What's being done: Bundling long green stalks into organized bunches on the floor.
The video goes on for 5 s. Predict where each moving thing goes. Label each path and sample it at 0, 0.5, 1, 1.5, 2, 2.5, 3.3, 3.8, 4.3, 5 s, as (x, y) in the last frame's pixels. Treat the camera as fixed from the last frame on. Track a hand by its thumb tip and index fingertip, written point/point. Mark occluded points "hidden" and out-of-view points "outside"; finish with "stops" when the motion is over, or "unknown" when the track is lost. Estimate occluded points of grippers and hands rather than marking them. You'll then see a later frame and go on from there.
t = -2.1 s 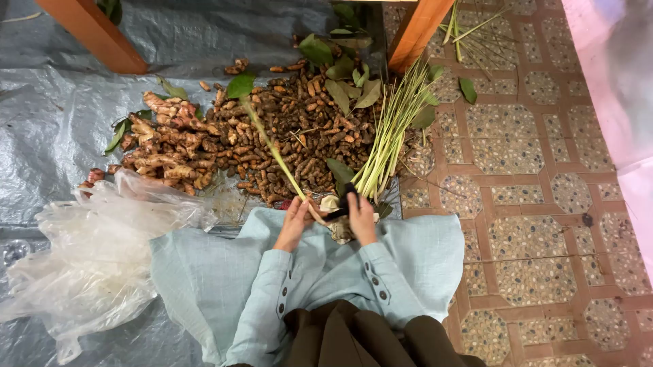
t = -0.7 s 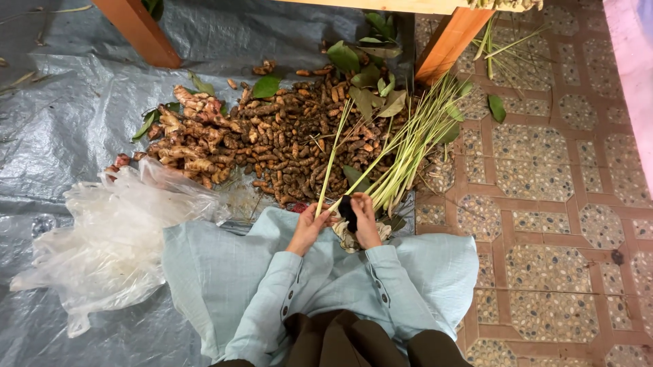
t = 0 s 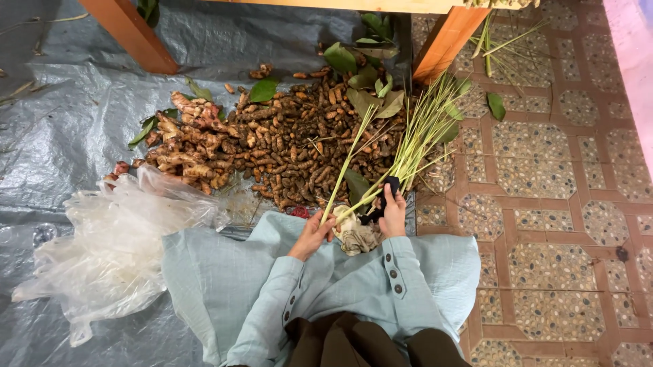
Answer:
bunch of lemongrass stalks: (346, 165) (332, 158) (327, 157) (324, 156) (326, 157) (324, 156) (331, 162) (334, 162) (319, 161) (316, 155)
black cloth: (387, 193) (339, 214) (327, 229) (359, 215) (365, 209) (368, 205) (338, 212) (364, 196) (336, 212) (329, 218)
lemongrass stalk: (386, 185) (377, 171) (347, 164) hidden hidden hidden hidden hidden hidden hidden
lemongrass stalk: hidden hidden hidden hidden hidden hidden (374, 153) (379, 167) (372, 156) hidden
left hand: (336, 218)/(338, 216) (328, 215)/(329, 212) (324, 209)/(332, 206) (320, 211)/(324, 206) (326, 210)/(324, 214) (323, 210)/(324, 212) (330, 215)/(328, 211) (332, 214)/(333, 212) (325, 210)/(325, 209) (321, 208)/(322, 203)
right hand: (387, 182)/(379, 185) (339, 205)/(335, 203) (322, 220)/(318, 218) (357, 194)/(361, 197) (364, 187)/(375, 191) (366, 188)/(372, 188) (331, 208)/(331, 203) (360, 181)/(360, 182) (329, 210)/(329, 210) (321, 220)/(318, 218)

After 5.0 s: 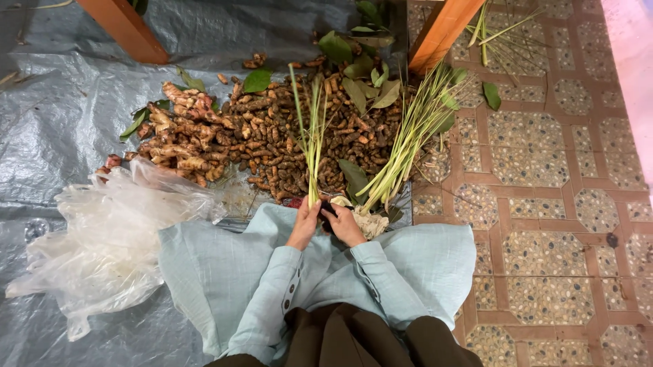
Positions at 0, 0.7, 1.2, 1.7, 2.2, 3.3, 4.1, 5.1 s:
bunch of lemongrass stalks: (313, 148) (320, 146) (320, 151) (321, 146) (325, 148) (326, 139) (313, 138) (317, 131)
black cloth: (328, 211) (365, 196) (344, 202) (337, 200) (336, 201) (347, 192) (339, 193) (347, 202)
lemongrass stalk: hidden hidden (373, 149) (362, 140) (366, 146) (384, 142) (364, 120) hidden
left hand: (320, 200)/(320, 196) (322, 201)/(324, 201) (335, 206)/(326, 201) (330, 205)/(326, 199) (333, 207)/(328, 202) (335, 210)/(334, 206) (330, 205)/(329, 208) (329, 193)/(328, 185)
right hand: (320, 213)/(316, 211) (361, 180)/(378, 179) (341, 196)/(343, 194) (345, 196)/(345, 185) (349, 186)/(351, 184) (340, 179)/(343, 194) (335, 191)/(347, 208) (346, 201)/(350, 205)

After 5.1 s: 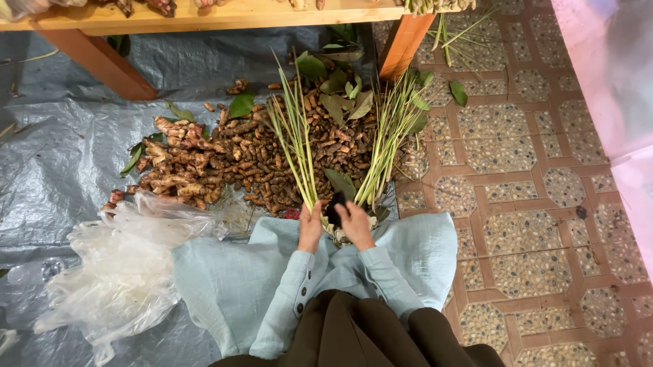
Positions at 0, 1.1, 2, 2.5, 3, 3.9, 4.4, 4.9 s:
bunch of lemongrass stalks: (300, 148) (307, 158) (313, 155) (292, 151) (303, 149) (298, 148) (292, 155) (294, 155)
black cloth: (335, 209) (356, 204) (347, 205) (329, 198) (338, 190) (331, 205) (326, 220) (323, 227)
lemongrass stalk: hidden hidden (363, 157) (356, 143) (368, 157) (367, 148) (321, 143) hidden
left hand: (318, 202)/(316, 195) (332, 208)/(327, 214) (332, 206)/(328, 203) (320, 200)/(323, 200) (326, 203)/(326, 205) (322, 203)/(322, 206) (317, 200)/(316, 203) (317, 200)/(315, 201)
right hand: (333, 208)/(338, 211) (350, 188)/(364, 190) (337, 190)/(341, 189) (331, 198)/(328, 195) (344, 179)/(359, 174) (331, 194)/(345, 189) (321, 214)/(322, 206) (319, 214)/(320, 216)

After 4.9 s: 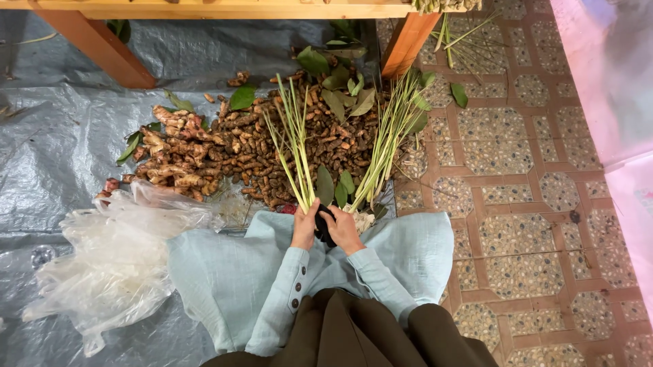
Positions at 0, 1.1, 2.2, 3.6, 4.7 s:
bunch of lemongrass stalks: (297, 151) (306, 154) (319, 154) (292, 150) (279, 151)
black cloth: (323, 224) (348, 211) (338, 205) (327, 209) (349, 219)
lemongrass stalk: hidden hidden (367, 152) (331, 130) hidden
left hand: (318, 197)/(316, 198) (328, 205)/(323, 204) (330, 208)/(328, 213) (314, 196)/(315, 197) (320, 201)/(310, 200)
right hand: (320, 211)/(321, 213) (347, 193)/(349, 195) (329, 194)/(332, 201) (319, 206)/(322, 199) (353, 191)/(362, 200)

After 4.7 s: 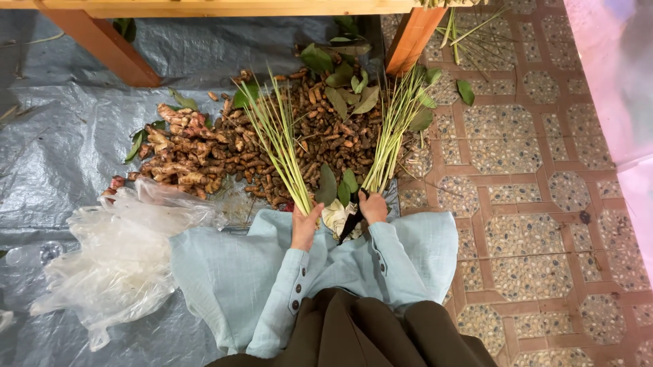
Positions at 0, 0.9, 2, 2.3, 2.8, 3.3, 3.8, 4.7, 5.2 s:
bunch of lemongrass stalks: (283, 151) (304, 154) (308, 162) (303, 154) (301, 155) (304, 152) (301, 143) (295, 148) (313, 146)
black cloth: (353, 220) (339, 218) (343, 223) (340, 221) (331, 221) (367, 205) (364, 198) (348, 197) (340, 195)
lemongrass stalk: hidden (370, 164) (358, 171) (349, 160) hidden hidden hidden hidden hidden
left hand: (324, 201)/(314, 201) (332, 212)/(324, 210) (330, 216)/(324, 215) (325, 209)/(322, 201) (325, 206)/(319, 200) (328, 205)/(324, 201) (325, 199)/(317, 201) (335, 198)/(326, 194) (337, 206)/(329, 200)
right hand: (358, 191)/(367, 201) (330, 209)/(332, 211) (334, 216)/(337, 217) (330, 223)/(335, 216) (320, 221)/(326, 225) (374, 185)/(381, 188) (361, 189)/(365, 195) (354, 193)/(348, 183) (330, 197)/(333, 192)

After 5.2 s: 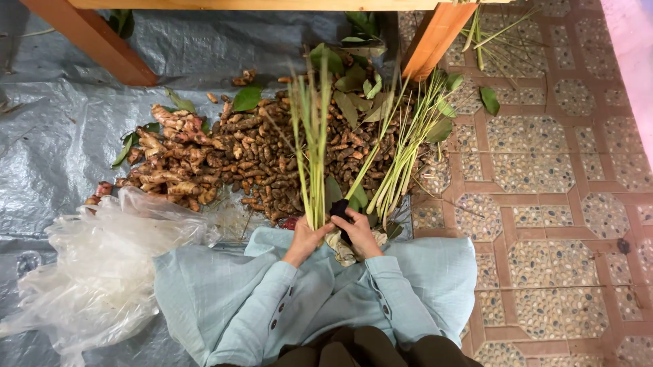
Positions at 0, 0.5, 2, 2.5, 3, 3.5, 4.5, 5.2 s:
bunch of lemongrass stalks: (312, 158) (319, 159) (297, 159) (296, 159) (299, 160) (302, 161) (314, 162) (303, 159)
black cloth: (341, 213) (378, 205) (330, 222) (375, 209) (368, 212) (347, 212) (363, 208) (378, 200)
lemongrass stalk: (371, 158) (405, 178) hidden hidden hidden hidden hidden hidden
lemongrass stalk: hidden hidden hidden hidden hidden (376, 171) (385, 190) (387, 191)
left hand: (337, 225)/(328, 218) (339, 226)/(334, 219) (326, 212)/(318, 212) (323, 214)/(316, 214) (327, 218)/(319, 215) (326, 220)/(318, 211) (335, 227)/(326, 222) (328, 222)/(318, 216)
right hand: (330, 216)/(333, 209) (369, 191)/(371, 194) (322, 225)/(324, 225) (373, 198)/(383, 201) (365, 205)/(377, 212) (333, 217)/(339, 217) (377, 192)/(377, 193) (385, 184)/(387, 192)

